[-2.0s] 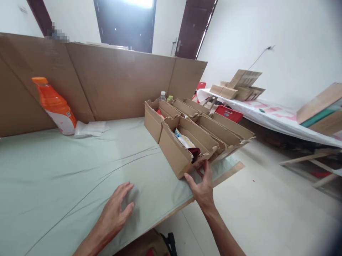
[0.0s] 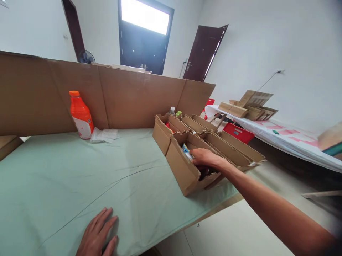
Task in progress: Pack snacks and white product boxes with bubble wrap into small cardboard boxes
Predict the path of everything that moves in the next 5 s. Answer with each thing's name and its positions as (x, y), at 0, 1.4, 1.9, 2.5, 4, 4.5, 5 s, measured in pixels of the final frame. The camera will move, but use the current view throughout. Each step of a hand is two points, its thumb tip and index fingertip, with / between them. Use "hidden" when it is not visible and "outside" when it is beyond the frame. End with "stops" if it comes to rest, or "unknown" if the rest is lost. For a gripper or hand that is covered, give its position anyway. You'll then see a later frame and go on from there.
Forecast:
rolled bubble wrap piece: (190, 155) (109, 131) stops
left hand: (112, 235)/(117, 218) (115, 162)/(118, 156) (114, 162)/(118, 157) (118, 164)/(118, 162) (114, 157)/(110, 151) (112, 156)/(113, 153) (111, 156)/(114, 152)
right hand: (185, 150)/(194, 154) (165, 127)/(167, 129) (119, 112)/(119, 111) (215, 159)/(216, 157) (190, 133)/(193, 136) unknown

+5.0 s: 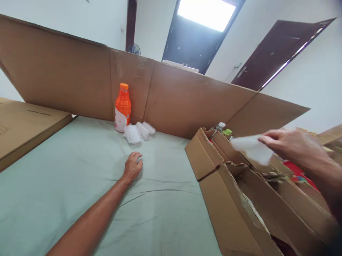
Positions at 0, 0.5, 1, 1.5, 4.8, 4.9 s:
wide bubble wrap piece: (252, 149) (137, 126) stops
left hand: (139, 160)/(143, 156) (139, 159)/(143, 155) (142, 164)/(141, 161) (143, 166)/(142, 162) (151, 174)/(152, 168) (151, 174)/(152, 168)
right hand: (260, 136)/(258, 140) (144, 131)/(142, 130) (307, 178)/(297, 177) (326, 234)/(323, 233) unknown

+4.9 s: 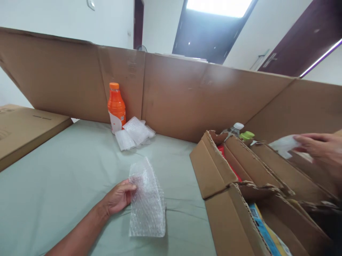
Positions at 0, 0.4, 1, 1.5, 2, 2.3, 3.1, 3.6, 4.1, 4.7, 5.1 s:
small cardboard box with blue and white snack bags: (256, 224) (256, 224) (256, 224) (256, 224) (256, 224) (256, 224) outside outside (99, 209) (93, 162) (98, 159)
bubble wrap sheet: (147, 199) (143, 193) (145, 188) (143, 139) (141, 130) (145, 130) (159, 147) (159, 147) (159, 147) (159, 147) (163, 144)
narrow bubble wrap sheet: hidden (176, 113) (146, 150) stops
left hand: (138, 187)/(142, 179) (133, 183)/(136, 176) (133, 183)/(134, 177) (119, 165)/(125, 162) (120, 165)/(126, 161) (120, 165)/(125, 162) (117, 179)/(123, 173) outside/(33, 220) (57, 240)/(69, 209) (78, 185)/(75, 177) (78, 181)/(76, 172)

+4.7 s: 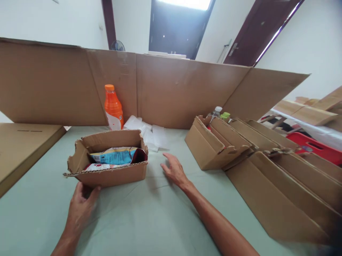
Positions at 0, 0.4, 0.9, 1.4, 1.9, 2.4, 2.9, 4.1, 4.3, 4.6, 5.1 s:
small cardboard box with blue and white snack bags: (110, 161) (112, 157) (111, 158) (111, 158) (111, 158) (111, 158) (111, 158) (111, 158) (111, 158) (111, 158) (119, 158)
bubble wrap sheet: (161, 137) (164, 134) (172, 191) (165, 215) (164, 207) (158, 221) (157, 229) (113, 156) stops
left hand: (101, 183)/(94, 178) (99, 180)/(93, 174) (133, 238)/(139, 214) (155, 235)/(153, 206) (154, 220)/(155, 201) (146, 223)/(147, 207) (149, 238)/(143, 204) (127, 197)/(134, 189) (127, 196)/(134, 190) (116, 195)/(123, 188) (98, 187)/(85, 169)
right hand: (162, 163)/(161, 152) (169, 145)/(165, 142) (176, 213)/(170, 210) (168, 223)/(165, 225) (170, 237)/(163, 225) (162, 217)/(161, 201) (164, 224)/(165, 214) (120, 156)/(118, 157) (120, 159)/(116, 161) (122, 142)/(120, 143) (145, 183)/(147, 164)

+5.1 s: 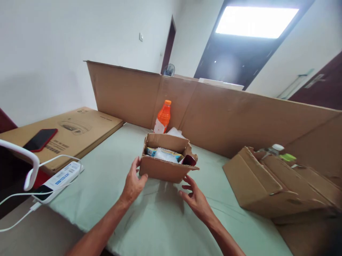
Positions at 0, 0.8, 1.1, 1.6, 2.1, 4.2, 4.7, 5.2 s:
small cardboard box with blue and white snack bags: (168, 159) (127, 151) (124, 144) (109, 113) stops
small cardboard box with red snack bags: (265, 183) (265, 183) (265, 183) (265, 183) (265, 183) (262, 184) (213, 193) (197, 195)
left hand: (146, 174)/(140, 158) (125, 175)/(100, 159) (119, 161)/(97, 148) (109, 127)/(90, 116) (114, 132)/(102, 123) (183, 253)/(186, 224) outside unknown
right hand: (182, 190)/(184, 175) (142, 168)/(145, 153) (144, 167)/(146, 155) (145, 167)/(144, 159) (145, 166)/(143, 161) (260, 175)/(267, 176) (238, 213)/(234, 219) (227, 237)/(223, 219)

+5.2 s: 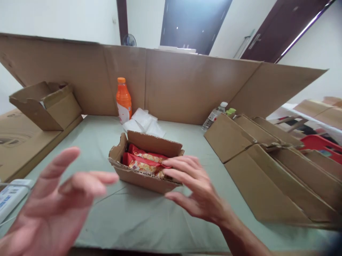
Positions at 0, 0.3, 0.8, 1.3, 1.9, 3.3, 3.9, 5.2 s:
small cardboard box with red snack bags: (147, 164) (149, 163) (127, 136) (127, 135) stops
narrow bubble wrap sheet: (155, 130) (155, 130) (155, 130) (160, 129) (173, 152) (161, 198) (157, 204) (158, 185)
right hand: (171, 189)/(168, 175) (182, 188)/(181, 171) (150, 154)/(151, 142) (162, 131)/(159, 128) (174, 158)/(172, 161) (174, 213)/(168, 206) (168, 197)/(163, 184) (163, 226)/(156, 218)

